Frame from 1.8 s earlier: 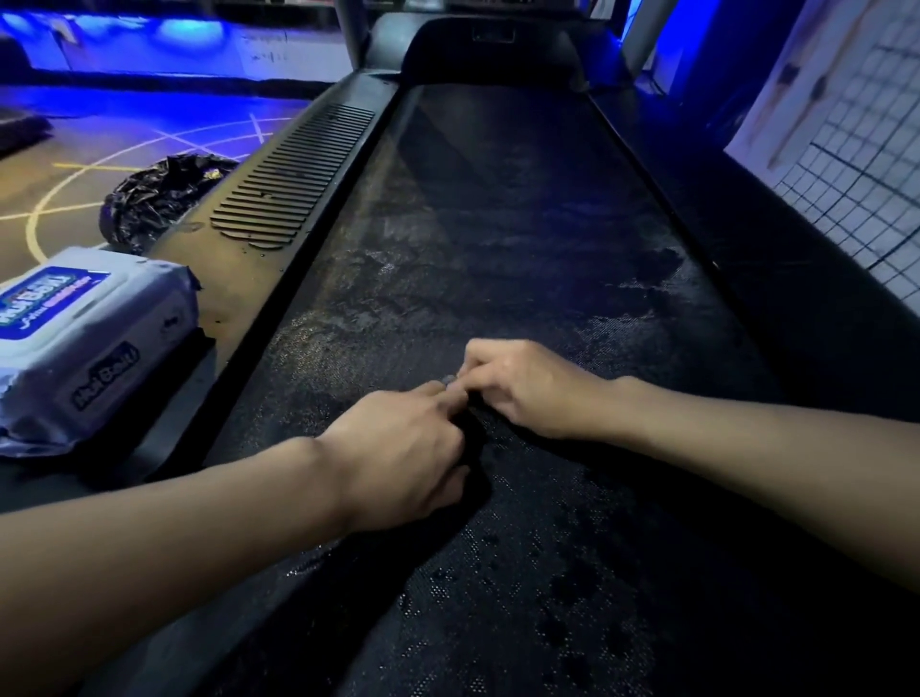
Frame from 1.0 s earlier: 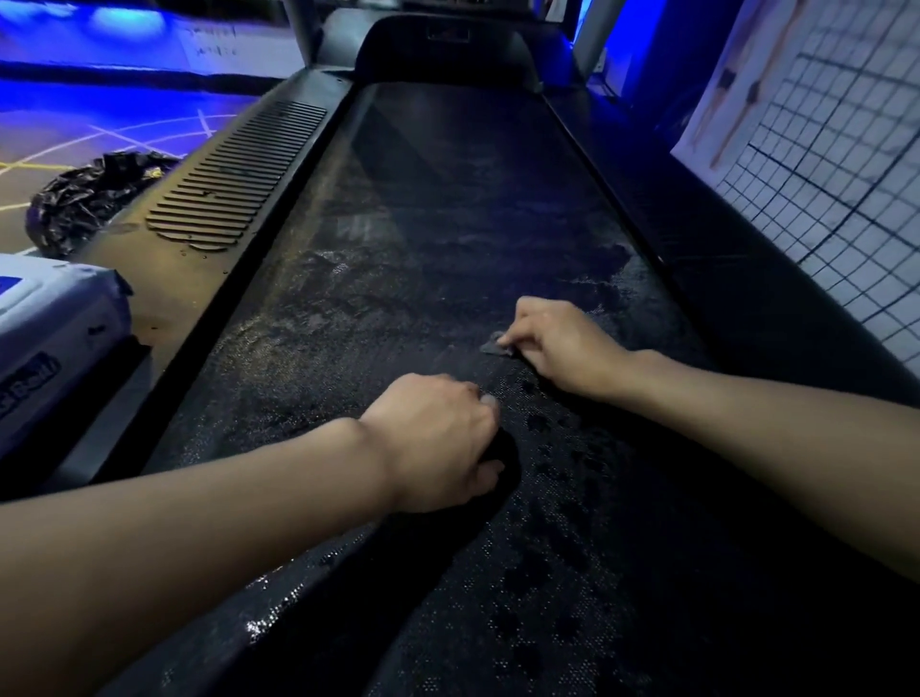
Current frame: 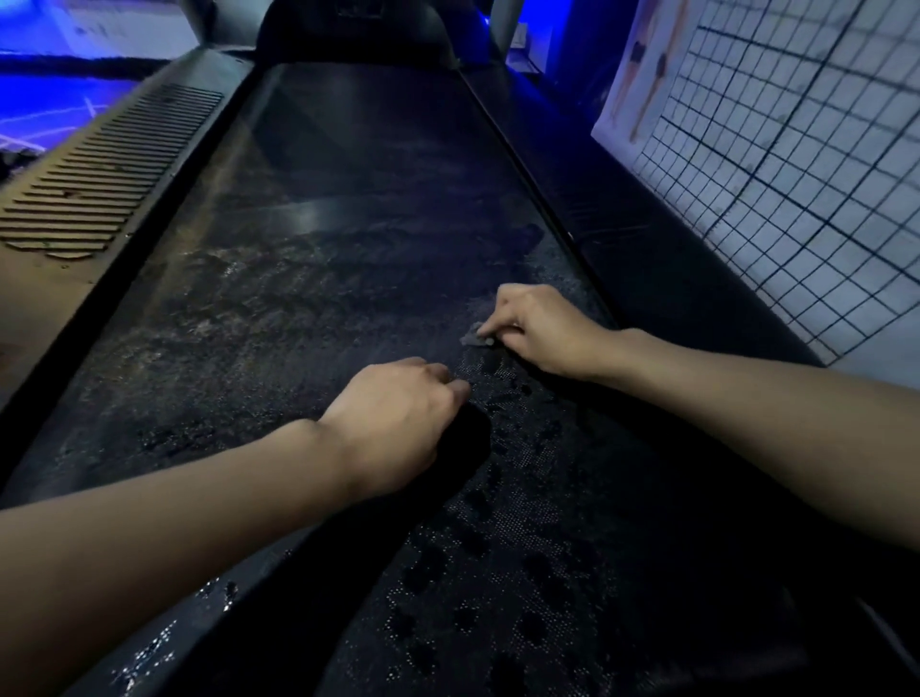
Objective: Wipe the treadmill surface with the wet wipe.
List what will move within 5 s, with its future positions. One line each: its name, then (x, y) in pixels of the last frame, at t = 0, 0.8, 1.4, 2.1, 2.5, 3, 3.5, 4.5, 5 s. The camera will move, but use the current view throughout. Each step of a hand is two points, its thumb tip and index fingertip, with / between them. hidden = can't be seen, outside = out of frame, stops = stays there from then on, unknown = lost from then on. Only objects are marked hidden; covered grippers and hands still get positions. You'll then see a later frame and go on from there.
dirty gray crumpled wet wipe: (479, 338) (538, 351) (585, 370) (575, 378) (550, 387) (478, 400) (414, 433) (286, 456) (226, 453)
left hand: (451, 412)/(459, 408) (519, 414)/(511, 413) (545, 434)/(543, 416) (519, 550)/(516, 476) (465, 567)/(464, 502) (452, 537)/(445, 497) (389, 542)/(388, 496) (284, 551)/(271, 551) (230, 532)/(215, 537)
right hand: (498, 338)/(479, 339) (554, 343)/(537, 349) (602, 364)/(586, 371) (595, 380)/(582, 384) (572, 396)/(555, 398) (501, 399)/(484, 399) (434, 439)/(418, 443) (309, 454)/(296, 469) (246, 462)/(244, 481)

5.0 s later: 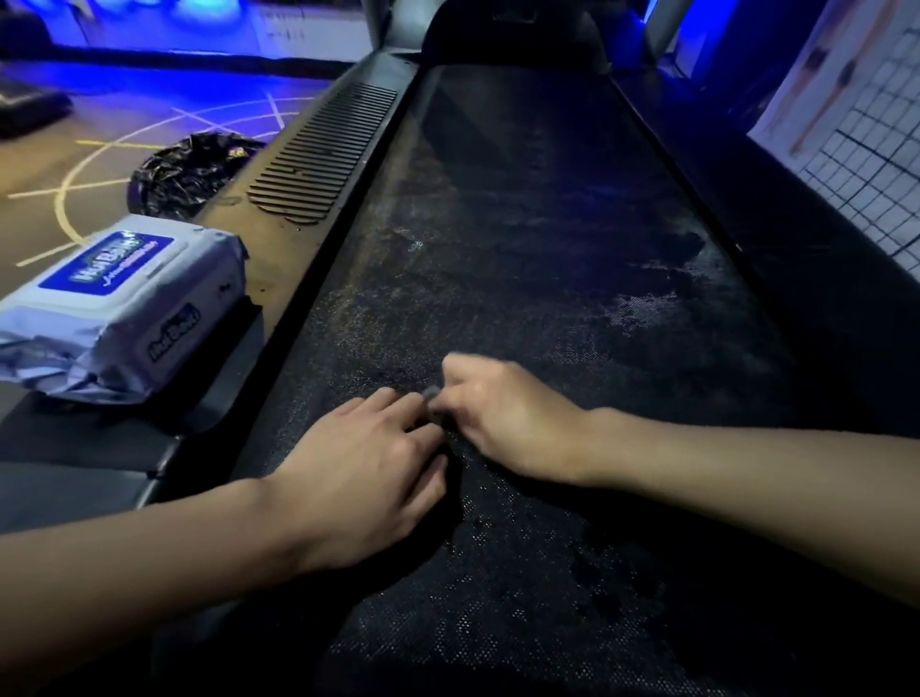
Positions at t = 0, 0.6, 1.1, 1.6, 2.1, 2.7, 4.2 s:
dirty gray crumpled wet wipe: (433, 397) (365, 384) (325, 368) (247, 447) (335, 413) (382, 419) (564, 492)
left hand: (451, 458)/(423, 463) (363, 471)/(363, 464) (326, 473)/(305, 501) (312, 542)/(270, 569) (329, 529)/(275, 553) (359, 510)/(297, 527) (547, 540)/(507, 527)
right hand: (449, 407)/(442, 423) (381, 385)/(366, 394) (344, 357)/(327, 364) (280, 469)/(269, 478) (350, 405)/(347, 420) (397, 423)/(389, 427) (598, 515)/(565, 509)

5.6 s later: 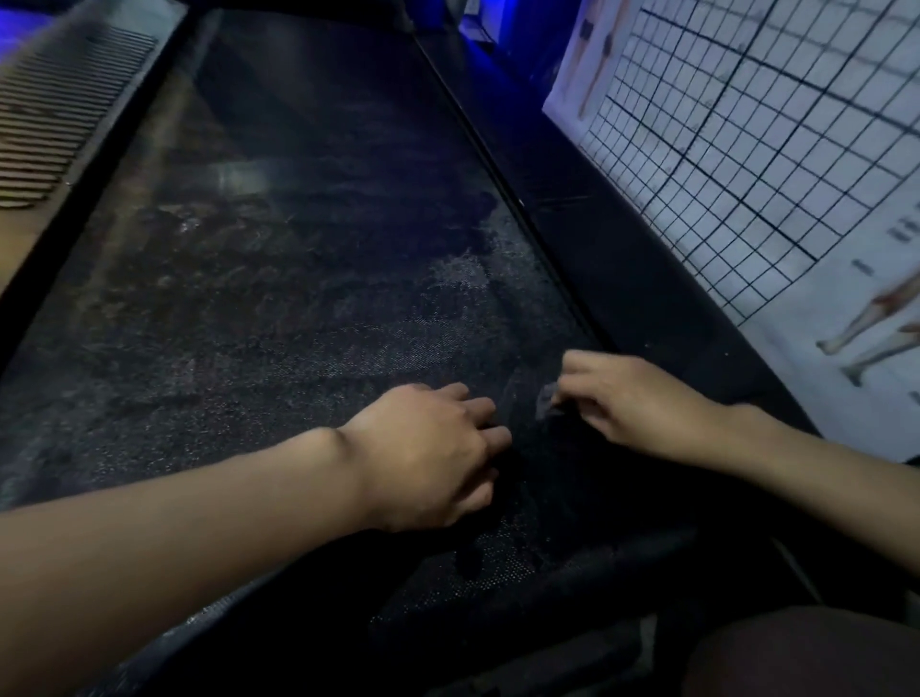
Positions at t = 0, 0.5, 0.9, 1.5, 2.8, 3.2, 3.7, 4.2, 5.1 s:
dirty gray crumpled wet wipe: (549, 401) (582, 403) (582, 469) (498, 482) (226, 558) (150, 519) outside outside (202, 611)
left hand: (507, 477)/(496, 449) (518, 494)/(498, 469) (483, 534)/(499, 486) (413, 642)/(432, 563) (137, 649)/(125, 639) outside/(66, 515) outside/(17, 504) outside/(13, 504) (178, 558)/(209, 501)
right hand: (581, 411)/(561, 414) (619, 414)/(592, 418) (609, 494)/(590, 490) (527, 501)/(501, 491) (267, 551)/(247, 559) (188, 509)/(165, 520) (26, 605)/outside outside (217, 610)/(226, 610)

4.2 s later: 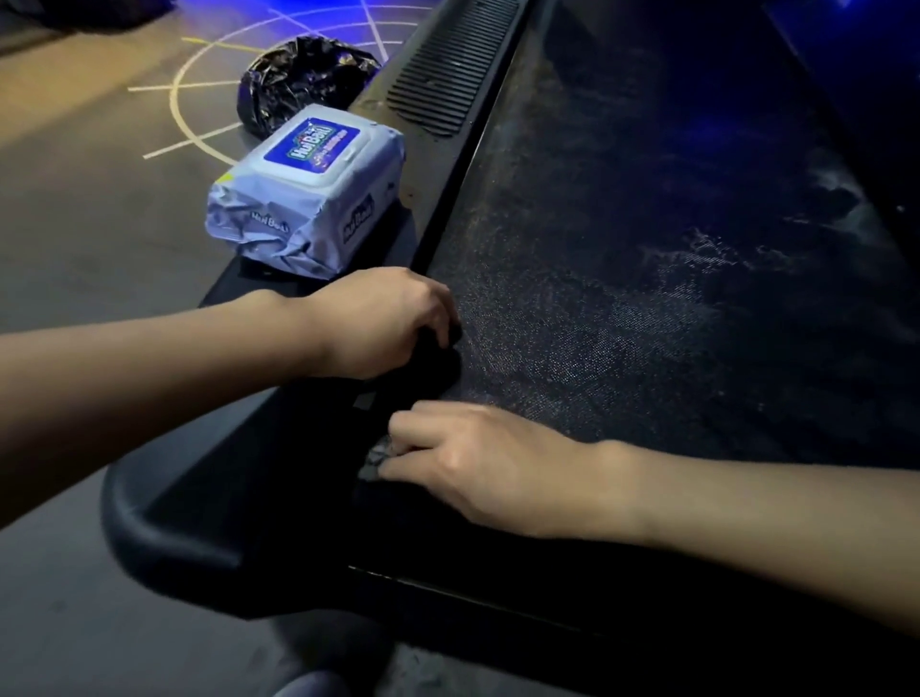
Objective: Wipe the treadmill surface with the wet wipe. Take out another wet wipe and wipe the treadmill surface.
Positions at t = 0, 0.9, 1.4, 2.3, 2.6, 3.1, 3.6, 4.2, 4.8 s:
dirty gray crumpled wet wipe: (378, 460) (569, 479) (687, 508) (865, 568) outside outside (855, 559) (584, 332) (226, 374)
left hand: (411, 333)/(443, 349) (560, 434)/(565, 401) (627, 454)/(671, 438) (835, 511)/(873, 503) (863, 529)/(884, 512) (870, 527)/(894, 505) (844, 530)/(872, 500) (571, 299)/(575, 305) (189, 360)/(221, 335)
right hand: (411, 466)/(401, 472) (604, 486)/(582, 490) (738, 532)/(697, 515) outside/(907, 586) outside outside (882, 628)/(862, 583) (585, 322)/(580, 302) (238, 365)/(219, 342)

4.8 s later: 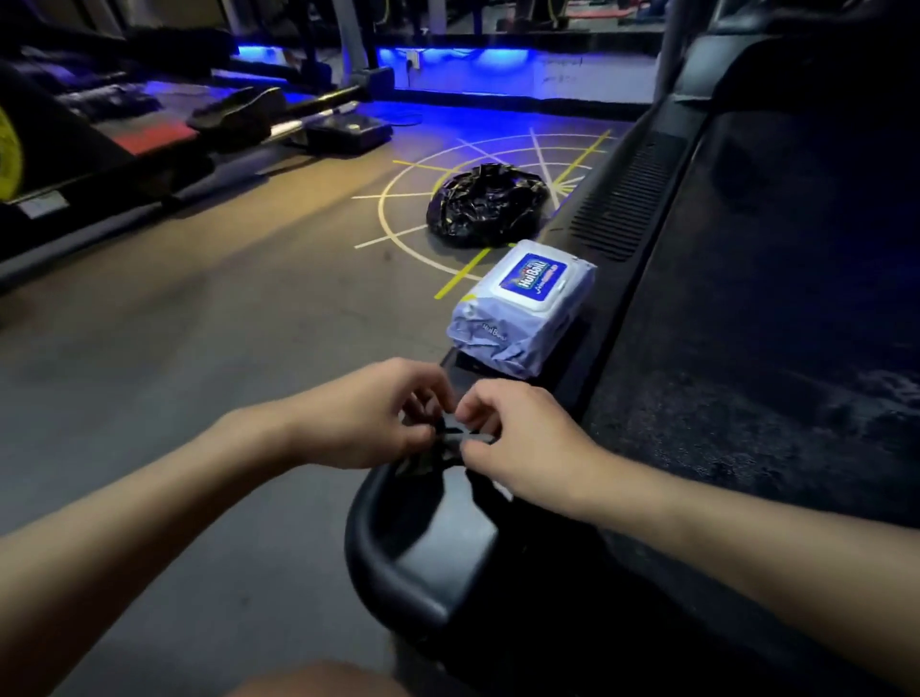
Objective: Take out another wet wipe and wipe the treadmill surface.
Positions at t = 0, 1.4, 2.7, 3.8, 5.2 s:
wet wipe pack with flip lid: (523, 306) (529, 312) (543, 336) (532, 315) (540, 315)
left hand: (430, 431)/(455, 415) (529, 310)/(512, 273) (563, 261)/(534, 251) (521, 248)/(507, 262) (512, 279)/(524, 258)
right hand: (465, 442)/(455, 421) (569, 270)/(527, 250) (550, 249)/(561, 229) (533, 280)/(535, 295) (561, 235)/(584, 247)

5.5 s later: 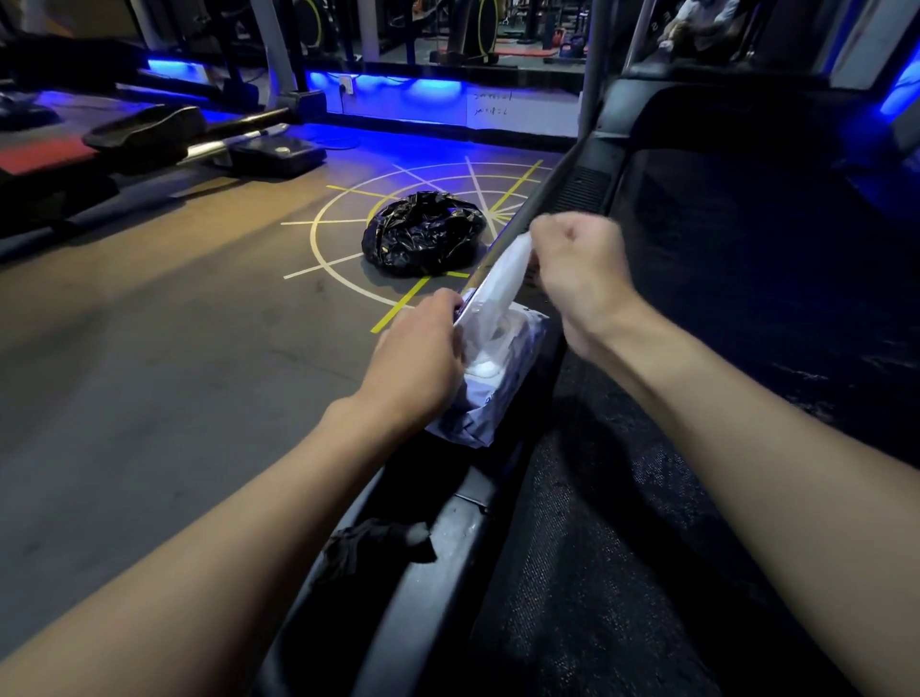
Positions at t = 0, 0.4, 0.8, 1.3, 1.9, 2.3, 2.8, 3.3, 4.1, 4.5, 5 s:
wet wipe pack with flip lid: (486, 374) (486, 371) (477, 372) (474, 374) (478, 376) (483, 374) (488, 365) (522, 326) hidden hidden hidden
clean white wet wipe: (499, 287) (548, 258) (545, 373) (532, 378) (541, 374) (546, 369) (539, 378) (596, 342) hidden hidden outside
left hand: (453, 331)/(464, 312) (462, 312)/(458, 294) (464, 295)/(454, 301) (453, 286)/(441, 301) (465, 294)/(453, 287) (512, 340)/(496, 315) (502, 342)/(486, 329) (536, 295)/(514, 297) unknown
right hand: (531, 226)/(544, 252) (603, 206)/(590, 216) (502, 338)/(467, 327) (468, 325)/(494, 341) (474, 318)/(504, 320) (521, 309)/(532, 324) (506, 325)/(526, 312) (588, 283)/(596, 272) unknown

